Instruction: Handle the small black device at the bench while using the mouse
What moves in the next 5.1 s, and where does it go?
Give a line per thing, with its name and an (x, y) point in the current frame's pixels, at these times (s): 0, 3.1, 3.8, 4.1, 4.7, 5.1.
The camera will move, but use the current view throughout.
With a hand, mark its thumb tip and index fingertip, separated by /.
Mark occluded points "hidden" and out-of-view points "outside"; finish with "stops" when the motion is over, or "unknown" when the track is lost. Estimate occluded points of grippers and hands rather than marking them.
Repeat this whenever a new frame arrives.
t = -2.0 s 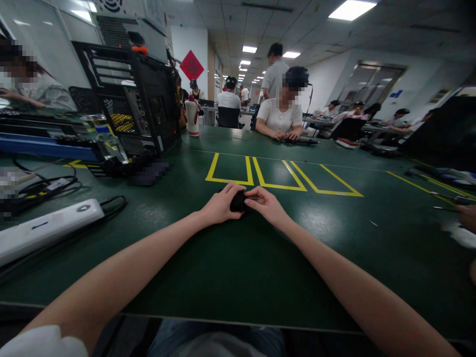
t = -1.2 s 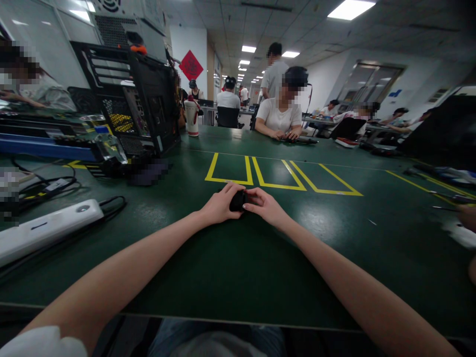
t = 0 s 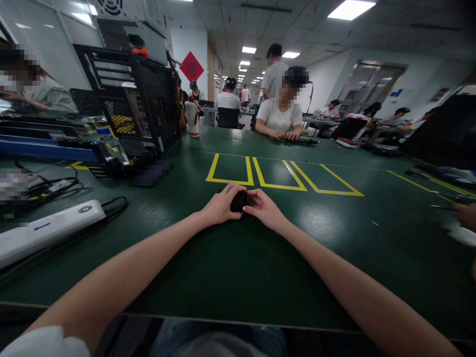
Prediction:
black computer mouse: (238, 201) (102, 252) (241, 188) (238, 193) stops
left hand: (242, 213)/(247, 191) (114, 254)/(120, 233) (246, 196)/(245, 178) (246, 203)/(248, 182) (242, 205)/(246, 182) (241, 206)/(245, 183)
right hand: (244, 209)/(245, 195) (335, 259)/(331, 250) (245, 189)/(244, 185) (246, 197)/(245, 189) stops

